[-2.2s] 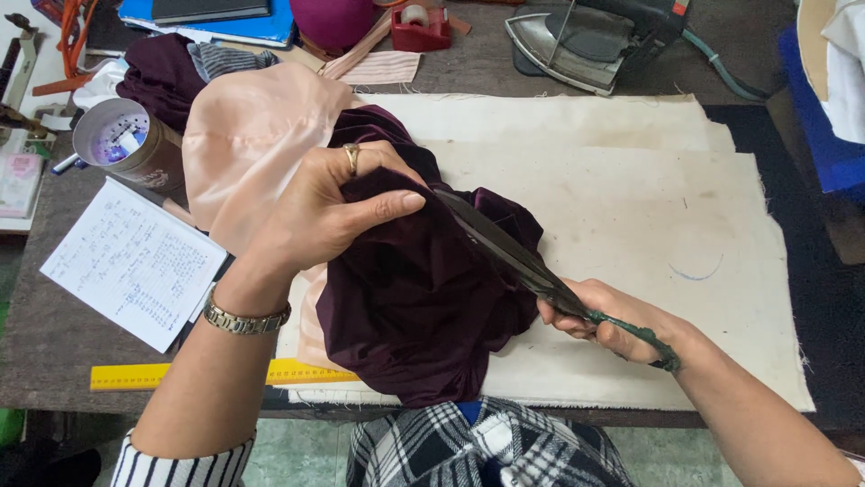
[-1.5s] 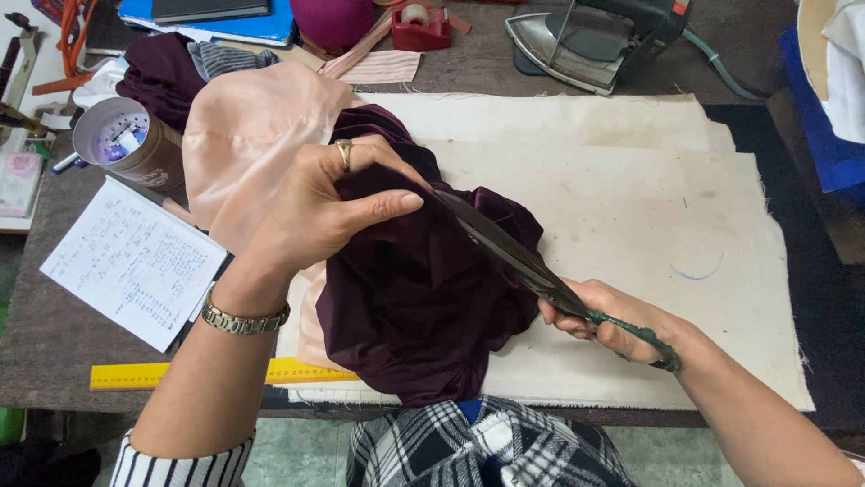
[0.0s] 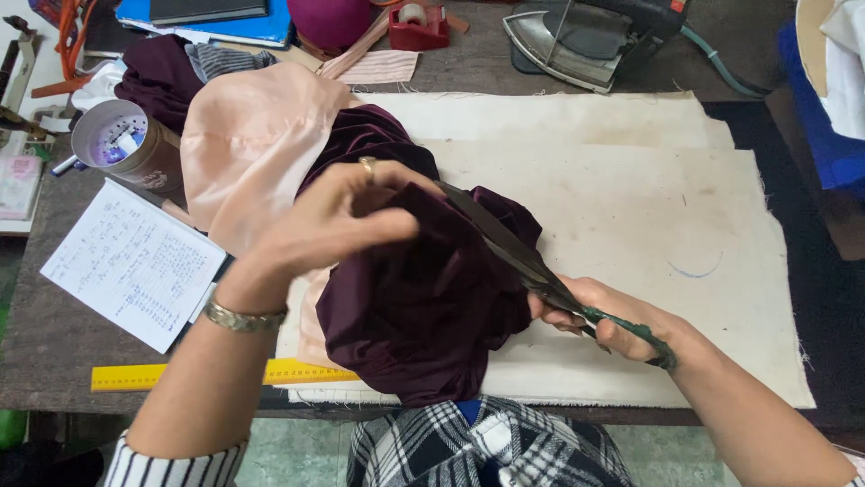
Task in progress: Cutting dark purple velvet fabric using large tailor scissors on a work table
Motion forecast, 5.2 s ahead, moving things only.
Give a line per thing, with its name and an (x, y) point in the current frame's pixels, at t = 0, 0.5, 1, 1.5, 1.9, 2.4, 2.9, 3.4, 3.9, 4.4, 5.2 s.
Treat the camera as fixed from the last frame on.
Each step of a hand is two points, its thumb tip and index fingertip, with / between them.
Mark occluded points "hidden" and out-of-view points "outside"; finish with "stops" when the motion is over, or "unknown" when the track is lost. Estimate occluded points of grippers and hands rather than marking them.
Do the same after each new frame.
left hand: (422, 233)/(439, 207) (363, 136)/(371, 153) (452, 221)/(420, 199) (450, 231)/(396, 201) (462, 237)/(435, 222) (385, 199)/(338, 186) (445, 198)/(387, 179) (418, 175)/(359, 160) (432, 185)/(373, 172) (429, 185)/(371, 169) (419, 198)/(365, 177)
right hand: (610, 337)/(536, 320) (606, 336)/(540, 324) (597, 326)/(518, 306) (583, 324)/(553, 319) (595, 318)/(538, 320) (608, 337)/(547, 316) (607, 329)/(535, 302) (608, 331)/(548, 307) (596, 308)/(557, 314) (603, 331)/(549, 317) (596, 335)/(538, 322)

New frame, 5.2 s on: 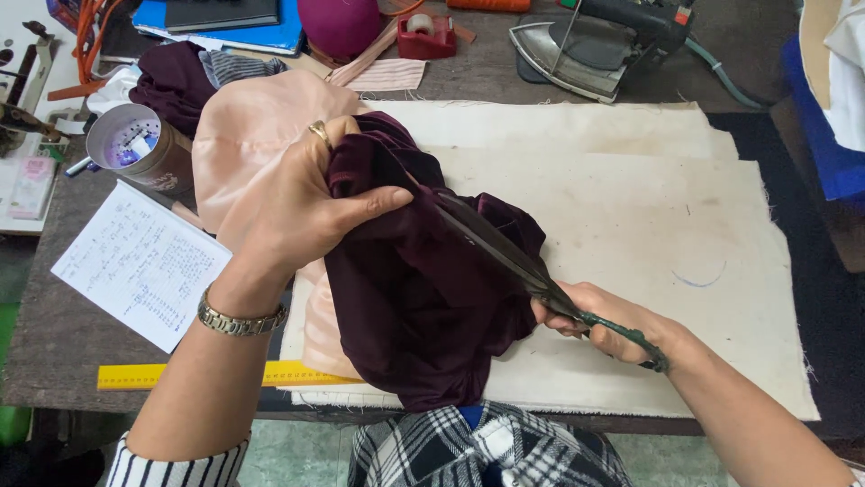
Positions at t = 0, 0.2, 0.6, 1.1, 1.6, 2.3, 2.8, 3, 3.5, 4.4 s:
large tailor scissors with green-wrapped handles: (546, 285) (546, 287) (546, 287) (546, 280) (568, 284) (556, 276) (554, 278) (545, 283) (570, 277) (564, 268)
dark purple velvet fabric: (426, 273) (427, 273) (429, 276) (434, 278) (428, 262) (435, 269) (436, 274) (440, 279) (438, 262) (439, 258)
left hand: (428, 203)/(376, 182) (434, 208)/(384, 185) (430, 218)/(384, 193) (439, 251)/(446, 201) (315, 135)/(359, 168) (427, 174)/(370, 163) (435, 197)/(394, 170) (460, 229)/(434, 201) (367, 191)/(369, 215) (423, 147)/(387, 100)
right hand: (599, 341)/(542, 328) (599, 346)/(542, 329) (599, 340)/(539, 328) (607, 323)/(528, 322) (634, 341)/(549, 323) (611, 326)/(541, 314) (604, 327)/(556, 324) (597, 333)/(538, 323) (627, 334)/(553, 317) (621, 323)/(533, 303)

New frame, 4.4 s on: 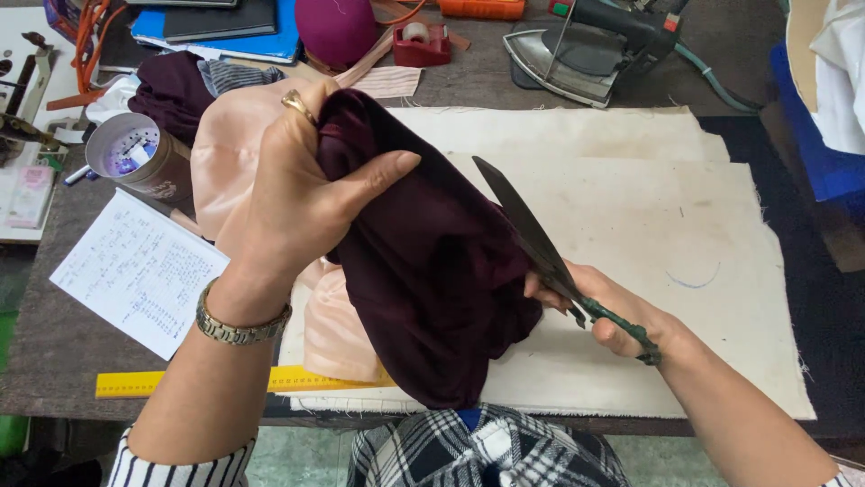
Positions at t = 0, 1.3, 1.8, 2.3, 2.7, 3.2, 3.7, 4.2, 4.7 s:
large tailor scissors with green-wrapped handles: (556, 269) (565, 270) (564, 280) (559, 273) (561, 274) (557, 277) (552, 274) (536, 257) (543, 260)
left hand: (416, 152)/(379, 107) (387, 228)/(390, 251) (298, 121)/(293, 155) (433, 163)/(388, 39) (400, 146)/(336, 127) (407, 152)/(349, 124) (417, 164)/(355, 141) (448, 189)/(385, 159) (429, 192)/(392, 156)
right hand: (611, 322)/(527, 304) (626, 329)/(547, 305) (624, 330)/(546, 322) (619, 325)/(533, 309) (622, 328)/(552, 321) (608, 320)/(567, 321) (610, 325)/(548, 317) (594, 314)/(516, 295) (602, 310)/(522, 297)

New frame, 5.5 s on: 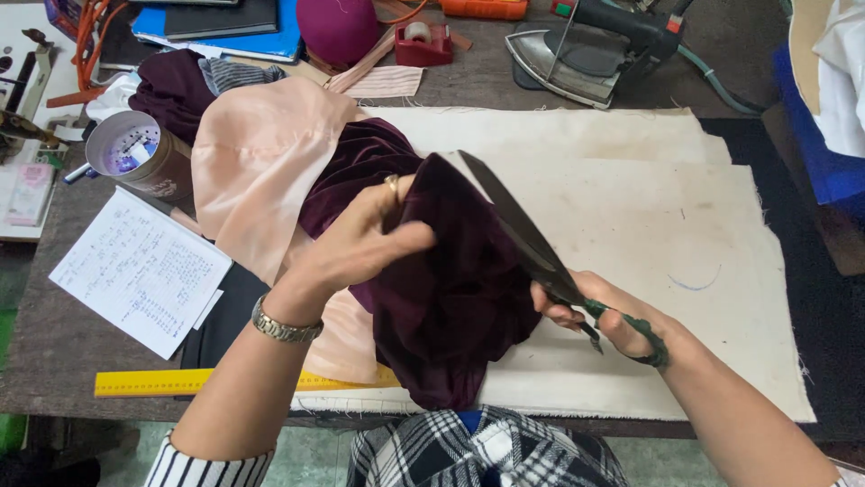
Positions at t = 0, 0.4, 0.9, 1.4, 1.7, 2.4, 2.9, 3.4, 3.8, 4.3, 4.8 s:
large tailor scissors with green-wrapped handles: (553, 271) (578, 274) (572, 278) (565, 270) (565, 270) (556, 275) (556, 275) (570, 275) (575, 283) (570, 289) (566, 284)
dark purple velvet fabric: (441, 268) (443, 266) (435, 245) (434, 246) (430, 244) (439, 264) (441, 266) (443, 265) (434, 256) stops
left hand: (440, 231)/(425, 227) (368, 193)/(377, 215) (415, 165)/(368, 133) (419, 156)/(382, 49) (410, 156)/(368, 122) (438, 194)/(401, 171) (450, 212)/(417, 194) (412, 212)/(411, 219) (341, 172)/(379, 159) (425, 198)/(401, 172) (422, 186)/(374, 176)
right hand: (617, 322)/(536, 314) (641, 331)/(557, 315) (633, 333)/(555, 323) (626, 326)/(542, 307) (626, 328)/(545, 308) (618, 322)/(543, 317) (621, 325)/(548, 320) (617, 318)/(571, 320) (620, 330)/(573, 326) (630, 340)/(563, 329) (630, 334)/(552, 326)

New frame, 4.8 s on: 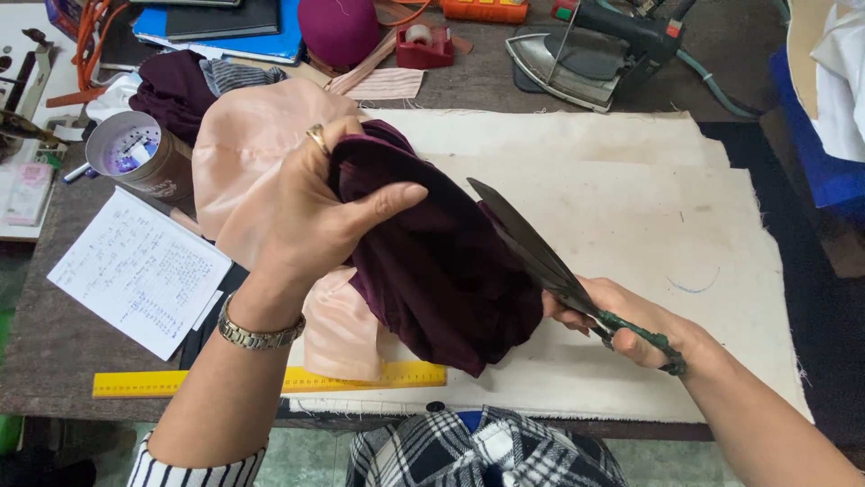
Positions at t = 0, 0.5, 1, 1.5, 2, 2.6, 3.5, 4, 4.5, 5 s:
large tailor scissors with green-wrapped handles: (568, 284) (562, 284) (557, 280) (555, 281) (548, 283) (574, 282) (566, 293) (562, 287) (559, 285) (555, 274)
left hand: (426, 186)/(378, 176) (438, 202)/(385, 198) (452, 206)/(402, 202) (438, 202)/(388, 199) (455, 225)/(407, 219) (363, 190)/(382, 193) (435, 198)/(400, 168) (429, 191)/(390, 165) (451, 216)/(412, 186) (457, 213)/(416, 188)
right hand: (631, 334)/(553, 326) (622, 332)/(550, 326) (620, 328)/(531, 318) (619, 329)/(548, 320) (605, 324)/(548, 328) (631, 343)/(568, 326) (623, 340)/(557, 331) (621, 335)/(555, 327) (623, 330)/(552, 327) (621, 318)/(539, 319)

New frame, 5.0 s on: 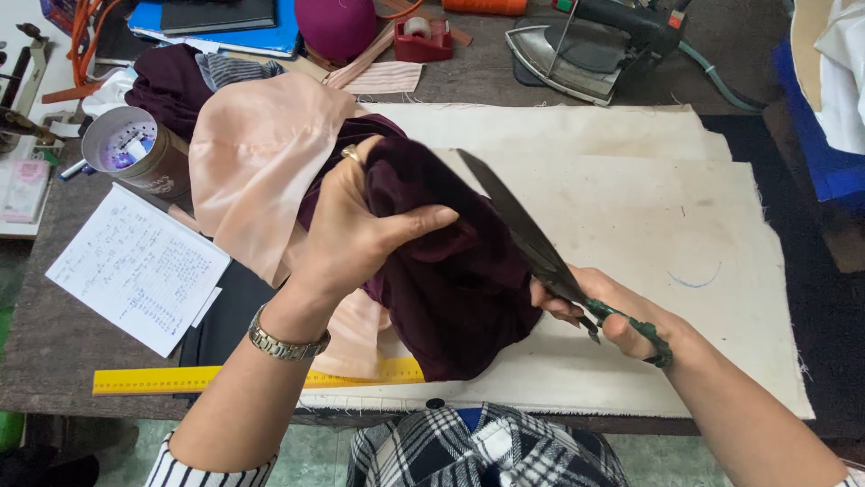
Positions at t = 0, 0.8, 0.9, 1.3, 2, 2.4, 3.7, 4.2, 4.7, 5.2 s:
large tailor scissors with green-wrapped handles: (556, 272) (558, 274) (552, 273) (584, 265) (583, 282) (585, 283) (560, 270) (559, 272) (552, 269) (564, 271)
dark purple velvet fabric: (446, 262) (445, 263) (449, 268) (450, 254) (430, 225) (432, 224) (443, 244) (436, 241) (440, 250) (440, 249)
left hand: (456, 211)/(413, 185) (456, 225)/(429, 185) (474, 245)/(466, 198) (410, 219)/(416, 229) (369, 155)/(349, 123) (388, 134)/(348, 126) (413, 152)/(369, 163) (399, 146)/(364, 151) (419, 173)/(390, 168) (400, 231)/(403, 240)
right hand: (622, 317)/(539, 316) (614, 316)/(565, 316) (612, 314)/(554, 319) (645, 322)/(568, 309) (647, 333)/(568, 320) (634, 330)/(583, 321) (610, 337)/(507, 256) (609, 336)/(511, 248) (616, 321)/(549, 316) (625, 331)/(544, 306)

